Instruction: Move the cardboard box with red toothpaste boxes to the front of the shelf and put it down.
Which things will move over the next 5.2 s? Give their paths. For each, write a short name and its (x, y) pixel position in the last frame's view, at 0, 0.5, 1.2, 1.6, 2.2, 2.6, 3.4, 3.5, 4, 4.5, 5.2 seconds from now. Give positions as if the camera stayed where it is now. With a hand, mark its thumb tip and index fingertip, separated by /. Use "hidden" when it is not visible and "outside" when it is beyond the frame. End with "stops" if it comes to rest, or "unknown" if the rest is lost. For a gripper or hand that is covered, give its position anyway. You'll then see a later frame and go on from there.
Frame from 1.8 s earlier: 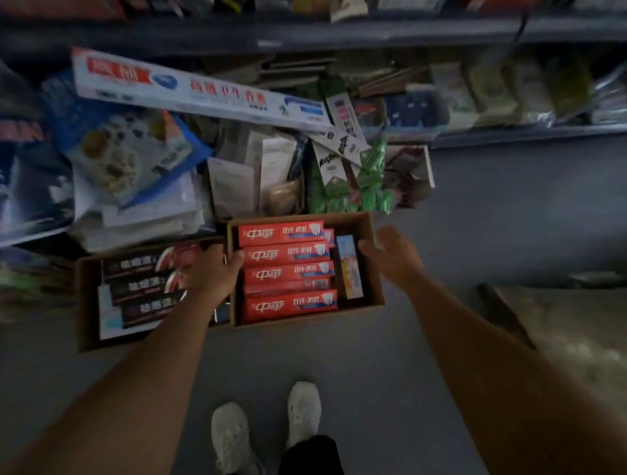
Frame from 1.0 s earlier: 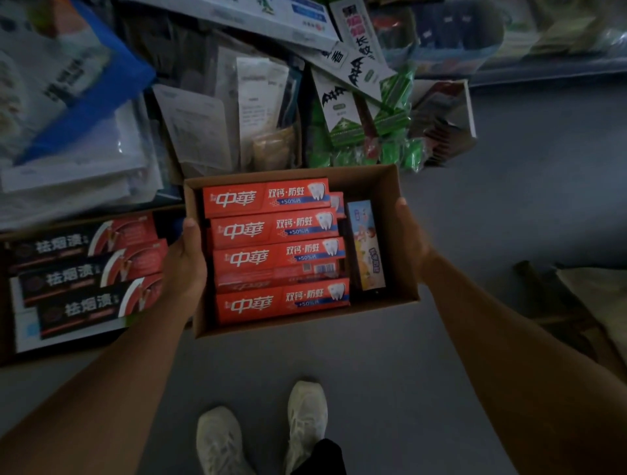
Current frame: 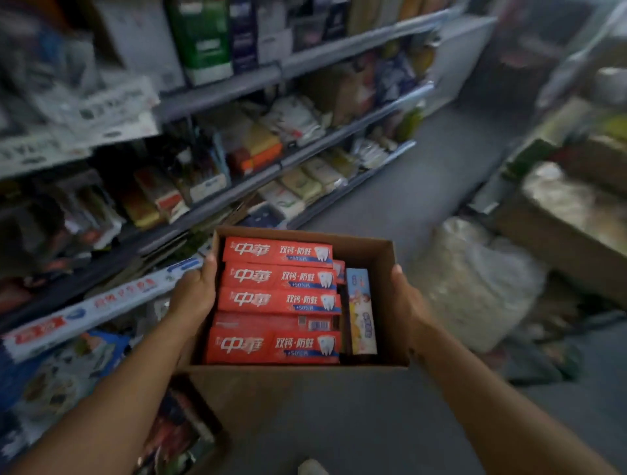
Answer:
cardboard box of red toothpaste: (299, 302) (615, 458) hidden hidden hidden hidden hidden hidden hidden hidden hidden
left hand: (210, 249)/(211, 269) (563, 287)/(504, 307) unknown
right hand: (393, 269)/(369, 286) outside unknown

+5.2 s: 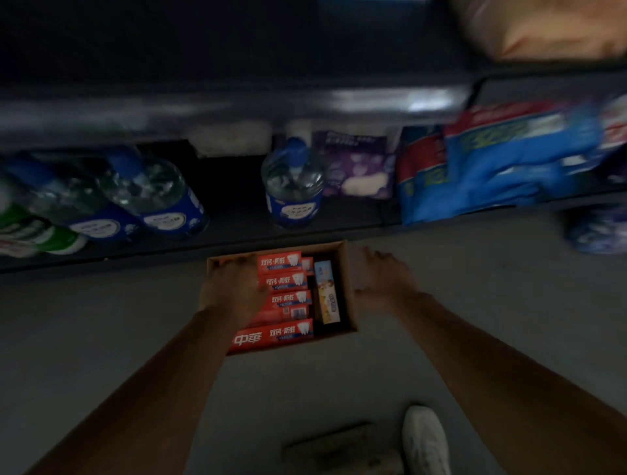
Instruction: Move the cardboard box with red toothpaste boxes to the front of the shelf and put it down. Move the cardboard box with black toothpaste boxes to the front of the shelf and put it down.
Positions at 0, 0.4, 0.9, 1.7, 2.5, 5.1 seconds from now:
left hand: (269, 285)/(259, 267) outside/(601, 139) unknown
right hand: (351, 289)/(361, 247) outside unknown

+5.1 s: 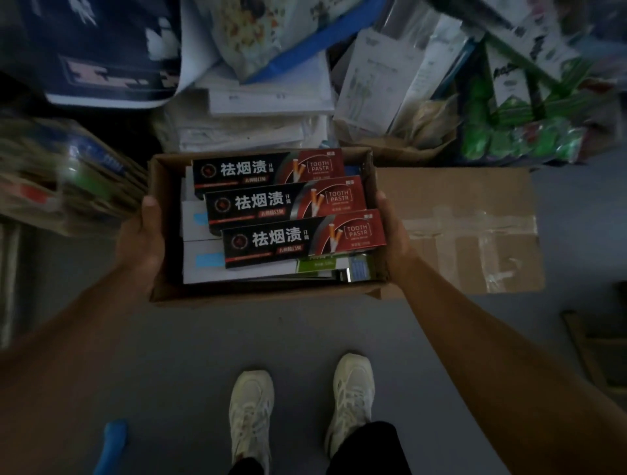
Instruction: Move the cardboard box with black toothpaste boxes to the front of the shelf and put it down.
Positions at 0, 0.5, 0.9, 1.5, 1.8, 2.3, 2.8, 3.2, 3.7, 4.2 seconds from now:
cardboard box of black toothpaste: (269, 225) (415, 142) hidden hidden hidden hidden hidden hidden hidden hidden
right hand: (373, 190)/(343, 207) outside unknown

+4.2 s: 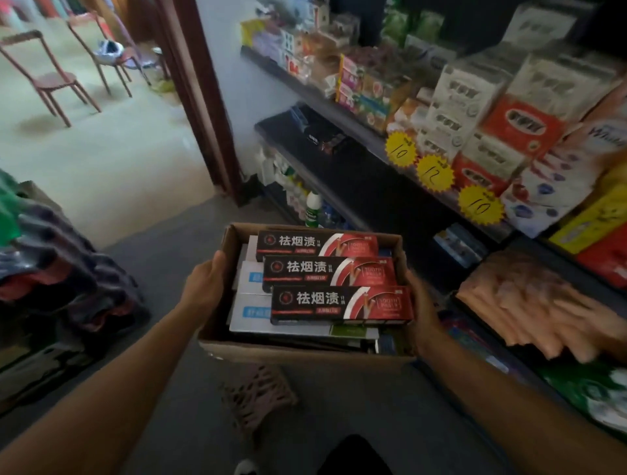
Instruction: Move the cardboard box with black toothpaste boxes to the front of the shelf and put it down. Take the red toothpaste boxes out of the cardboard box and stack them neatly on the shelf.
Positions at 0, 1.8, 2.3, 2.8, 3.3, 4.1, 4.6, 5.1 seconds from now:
cardboard box of black toothpaste: (310, 292) (291, 257) stops
right hand: (401, 269)/(374, 279) (314, 268)/(313, 270) (317, 274)/(312, 274) (317, 262)/(311, 263) (315, 257)/(325, 248) (345, 276)/(351, 265) (339, 272)/(348, 265) (340, 293)/(347, 283)

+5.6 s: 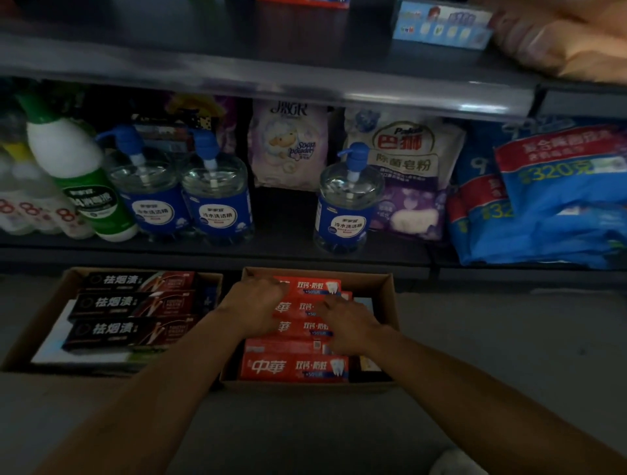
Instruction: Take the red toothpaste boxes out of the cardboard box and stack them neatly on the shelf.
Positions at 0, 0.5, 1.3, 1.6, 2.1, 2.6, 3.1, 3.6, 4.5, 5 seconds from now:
red toothpaste box: (299, 328) (291, 327) (315, 176) (326, 86) outside (310, 6) (312, 5) outside outside outside
left hand: (285, 317)/(293, 289) (270, 313)/(273, 293) (238, 168)/(250, 118) (237, 100)/(262, 41) (234, 5)/outside (262, 9)/outside (263, 4)/outside outside outside outside
right hand: (319, 346)/(308, 301) (320, 346)/(309, 307) (379, 192)/(368, 156) (394, 101)/(386, 57) (372, 10)/outside (346, 6)/outside (353, 7)/outside outside outside outside

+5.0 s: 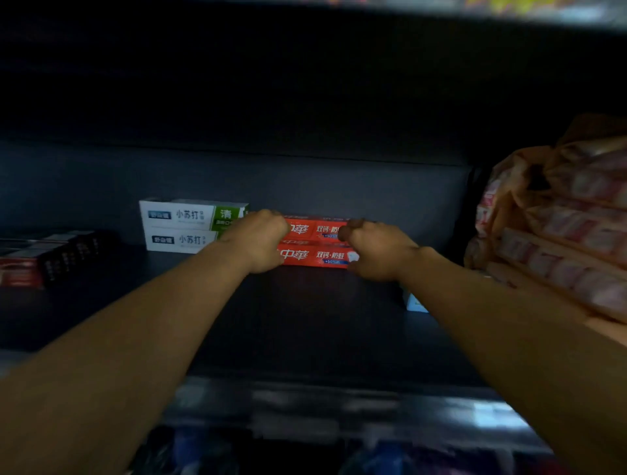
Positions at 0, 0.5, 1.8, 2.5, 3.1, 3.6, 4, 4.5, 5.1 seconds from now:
red toothpaste box: outside outside outside outside outside (357, 302) (325, 261) (322, 268) (316, 276)
left hand: (283, 257)/(285, 238) (310, 452)/(321, 355) outside outside outside (258, 313)/(265, 244) (278, 277)/(287, 247) (271, 280)/(279, 251) (272, 280)/(282, 253)
right hand: (345, 263)/(337, 233) (418, 446)/(398, 371) outside outside outside (437, 333)/(425, 256) (380, 278)/(377, 233) (373, 273)/(368, 244) (360, 279)/(359, 264)

